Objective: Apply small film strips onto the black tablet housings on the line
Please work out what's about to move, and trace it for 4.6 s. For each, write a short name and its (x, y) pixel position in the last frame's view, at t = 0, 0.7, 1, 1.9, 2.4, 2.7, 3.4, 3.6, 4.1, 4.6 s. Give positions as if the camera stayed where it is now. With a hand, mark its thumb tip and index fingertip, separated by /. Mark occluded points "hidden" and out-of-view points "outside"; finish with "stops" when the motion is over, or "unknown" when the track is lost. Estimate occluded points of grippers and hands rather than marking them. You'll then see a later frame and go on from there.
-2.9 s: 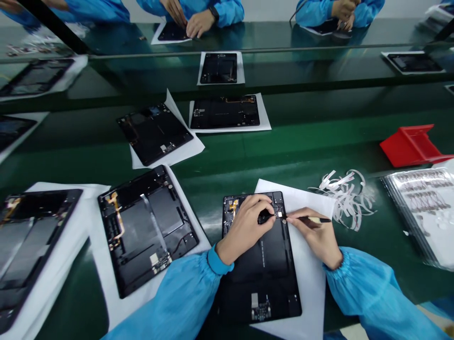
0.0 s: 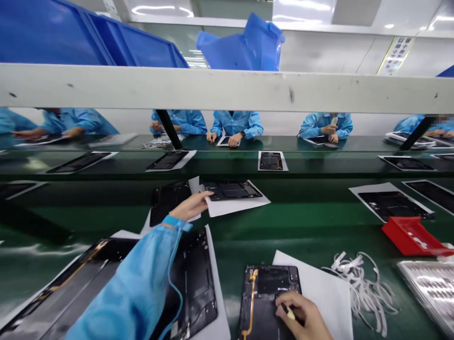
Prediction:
black tweezers with cream tape: (289, 314) (311, 317) (346, 303) (320, 295) (321, 288) (318, 288) (314, 297) (315, 298) (321, 295) (303, 284)
black tablet housing on white sheet: (231, 191) outside outside stops
right hand: (274, 311)/(271, 308) (295, 325)/(297, 323) (327, 298)/(319, 306) (298, 297)/(299, 298) (298, 289)/(300, 290) (295, 288)/(297, 291) (292, 296)/(292, 298) (293, 297)/(292, 299) (298, 298)/(300, 299) (291, 289)/(284, 296)

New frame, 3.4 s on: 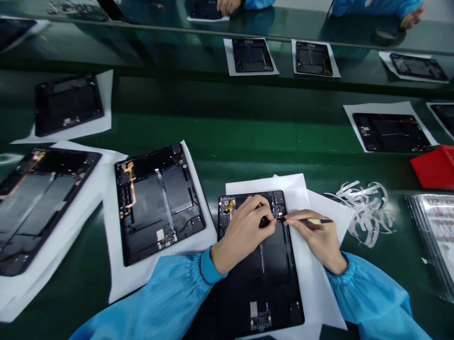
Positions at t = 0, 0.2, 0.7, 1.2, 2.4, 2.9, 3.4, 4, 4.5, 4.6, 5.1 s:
black tweezers with cream tape: (314, 222) (314, 223) (322, 221) (306, 213) hidden (304, 333) (402, 236) (276, 230) (264, 240) (258, 243) (265, 227)
white film backing strip: hidden hidden hidden hidden (272, 325) (283, 310) (388, 218) hidden hidden hidden hidden
left hand: (271, 219)/(271, 224) (271, 219)/(271, 225) (270, 219)/(273, 217) (252, 224)/(256, 221) outside unknown

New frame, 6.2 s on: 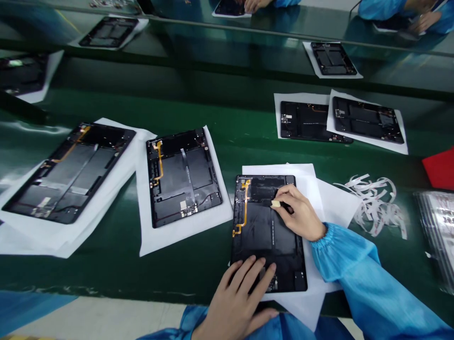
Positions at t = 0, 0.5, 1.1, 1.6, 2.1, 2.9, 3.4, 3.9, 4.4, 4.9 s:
black tweezers with cream tape: (276, 204) (277, 204) (277, 203) (276, 203) (307, 210) (297, 276) (323, 227) (336, 217) (340, 130) (364, 57)
black tablet housing on white sheet: (268, 232) (268, 232) (268, 232) (268, 232) (269, 232) (272, 238) (156, 86) (164, 85) (122, 82) (122, 82)
black tablet housing on white sheet: (313, 122) (313, 122) (313, 122) (313, 122) (313, 122) (313, 122) (313, 122) (313, 122) (236, 94) (238, 100)
black tablet housing on white sheet: (367, 120) (367, 120) (367, 120) (367, 120) (367, 120) (367, 120) (367, 120) (367, 120) (304, 115) (304, 70)
left hand: (279, 309)/(275, 270) (283, 297)/(274, 254) (279, 288)/(274, 253) (282, 288)/(272, 244) (246, 214)/(249, 199) (256, 209)/(256, 195) (107, 41)/(114, 31) (185, 67)/(180, 60) (222, 102)/(219, 101) (226, 105)/(227, 108)
right hand: (277, 204)/(272, 206) (279, 203)/(273, 205) (280, 203)/(273, 204) (280, 204)/(272, 202) (301, 204)/(295, 202) (290, 258)/(281, 235) (322, 214)/(315, 207) (331, 204)/(328, 197) (337, 127)/(342, 129) (345, 66)/(349, 74)

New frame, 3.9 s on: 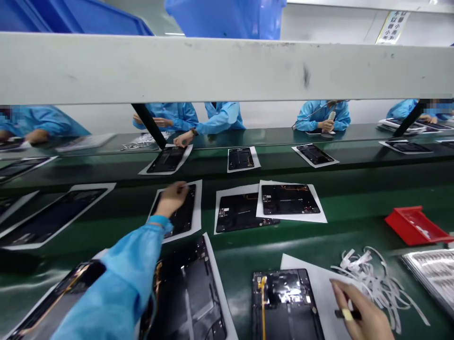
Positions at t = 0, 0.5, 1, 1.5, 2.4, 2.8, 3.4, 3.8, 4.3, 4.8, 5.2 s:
black tweezers with cream tape: (347, 314) (314, 204) (305, 175) (298, 196) (349, 315) (367, 317) (338, 303) (340, 300) (333, 297) (337, 294) (346, 288)
black tablet housing on white sheet: (175, 211) (143, 224) stops
black tablet housing on white sheet: (245, 212) (237, 213) (238, 213) hidden hidden hidden outside stops
black tablet housing on white sheet: (289, 199) (284, 200) (275, 187) (251, 203) outside outside stops
left hand: (190, 189)/(187, 185) (218, 204)/(215, 202) (221, 207)/(222, 207) unknown
right hand: (336, 296)/(330, 285) (311, 203)/(315, 202) (297, 180)/(301, 182) (286, 196)/(295, 201) (316, 315)/(310, 300) (348, 313)/(340, 318) (312, 305)/(317, 309) (313, 300)/(317, 304) (308, 302)/(312, 303) (312, 299)/(316, 301) (327, 287)/(317, 296)

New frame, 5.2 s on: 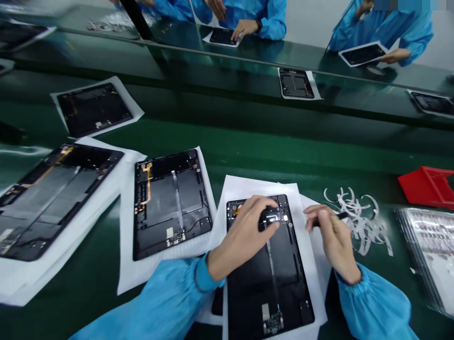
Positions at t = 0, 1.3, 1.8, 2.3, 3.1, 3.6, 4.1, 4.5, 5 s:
black tweezers with cream tape: (338, 217) outside (318, 255) (396, 247) (292, 274) (292, 274) (291, 274) outside (271, 326)
white film backing strip: hidden (289, 297) (293, 272) (371, 222) hidden hidden hidden hidden hidden
left hand: (269, 222)/(274, 212) (273, 332)/(299, 318) unknown
right hand: (317, 213)/(303, 218) outside/(293, 305) (321, 250)/(314, 249) (375, 240)/(376, 225) (291, 262)/(275, 247) (291, 262)/(274, 247) (291, 261)/(274, 246) outside/(266, 337) (270, 302)/(269, 299)

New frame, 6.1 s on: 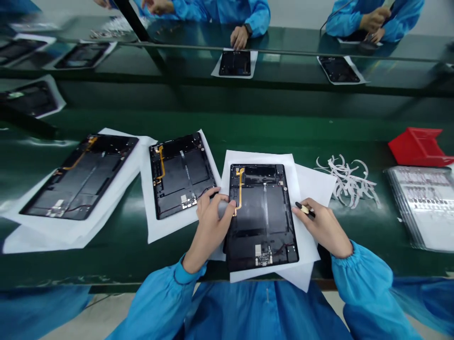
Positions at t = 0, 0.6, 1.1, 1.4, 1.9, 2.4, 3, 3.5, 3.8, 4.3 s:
black tweezers with cream tape: (305, 210) (311, 201) (315, 199) (324, 196) (297, 198) (266, 246) (276, 274) (293, 218) (357, 195) (297, 226)
black tablet housing on white sheet: (262, 215) (224, 132) (211, 112) (199, 92) stops
white film backing strip: hidden hidden hidden hidden hidden hidden (270, 231) (277, 221) (342, 185) hidden
left hand: (231, 202)/(230, 205) (200, 112)/(199, 118) unknown
right hand: (294, 208)/(297, 210) (306, 199)/(302, 198) (309, 197)/(306, 197) (314, 192)/(301, 193) (290, 198)/(281, 198) (266, 235)/(249, 225) (286, 264)/(268, 241) (303, 217)/(285, 207) (348, 192)/(338, 182) (305, 222)/(290, 204)

